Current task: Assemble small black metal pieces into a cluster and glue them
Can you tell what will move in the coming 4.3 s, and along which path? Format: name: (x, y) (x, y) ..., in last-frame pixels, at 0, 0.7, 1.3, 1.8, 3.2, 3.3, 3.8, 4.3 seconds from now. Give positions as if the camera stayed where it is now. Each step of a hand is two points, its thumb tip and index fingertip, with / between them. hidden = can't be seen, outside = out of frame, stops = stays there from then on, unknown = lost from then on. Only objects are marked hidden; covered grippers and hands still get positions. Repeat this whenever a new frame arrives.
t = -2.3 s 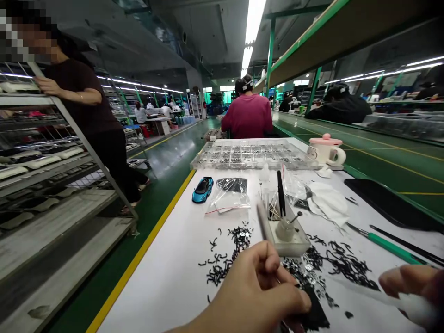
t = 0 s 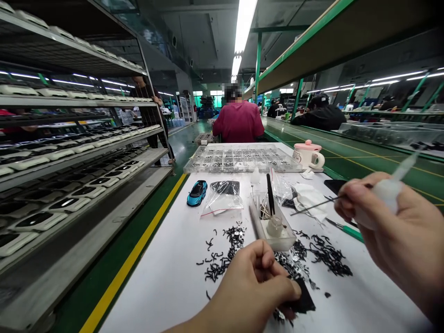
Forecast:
cluster of black metal pieces: (300, 296) (298, 293) (299, 292) (291, 280) (301, 284) (299, 281) (294, 277) (298, 274)
small white glue bottle: (318, 215) (357, 225) (354, 225) (361, 212) (304, 209) stops
thin black-tipped applicator stick: (290, 224) (318, 248) (316, 247) (303, 212) (286, 212) stops
left hand: (300, 296)/(267, 268) (296, 289)/(266, 266) (297, 289)/(267, 266) (287, 289)/(268, 299) (279, 285)/(283, 316) (278, 280)/(285, 313) (279, 279)/(283, 305) (292, 274)/(292, 300)

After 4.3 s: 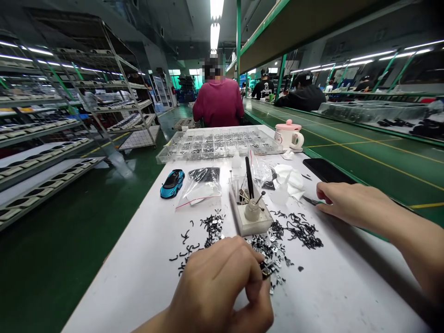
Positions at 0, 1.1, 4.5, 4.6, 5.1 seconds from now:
cluster of black metal pieces: (266, 269) (278, 281) (266, 260) (263, 256) (258, 250)
small white glue bottle: (281, 192) (281, 192) (295, 184) (286, 192) (281, 196)
right hand: (320, 203)/(327, 205) (288, 287)/(278, 279) (284, 186)/(280, 175) (277, 195)/(274, 190) (291, 203)/(298, 198)

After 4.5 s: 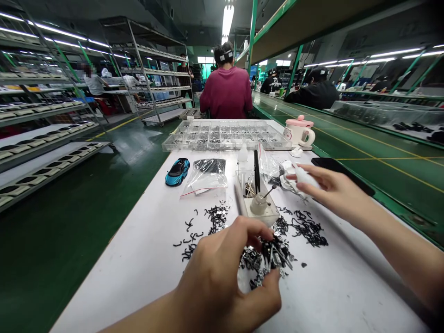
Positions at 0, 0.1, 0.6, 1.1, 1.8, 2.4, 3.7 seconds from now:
cluster of black metal pieces: (276, 253) (272, 248) (267, 242) (267, 241) (269, 241) (266, 238) (260, 230)
small white glue bottle: (306, 180) (294, 188) (290, 192) stops
thin black-tipped applicator stick: (268, 192) (268, 192) (268, 192) (261, 195) (286, 243) (296, 219) (266, 190)
left hand: (281, 253)/(278, 221) (270, 258)/(270, 230) (261, 257)/(262, 231) (262, 253)/(263, 231) (265, 256)/(261, 230) (265, 252)/(259, 228) (255, 236)/(248, 223)
right hand: (294, 181)/(289, 170) (285, 190)/(281, 186) (301, 199)/(308, 194) (267, 195)/(266, 196) (275, 221)/(289, 231) (299, 199)/(305, 209) (287, 268)/(283, 278)

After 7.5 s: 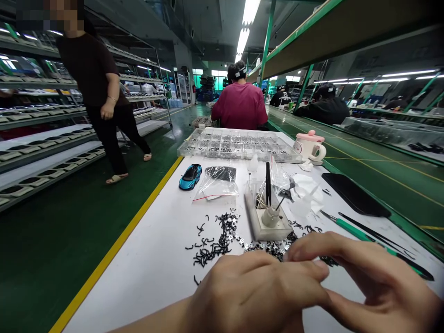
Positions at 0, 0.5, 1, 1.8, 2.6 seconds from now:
cluster of black metal pieces: hidden hidden (316, 275) (296, 251) (296, 255)
right hand: (306, 288)/(298, 264) (301, 287)/(302, 281) (302, 283)/(309, 279) (303, 271)/(297, 234) (304, 268)/(292, 233)

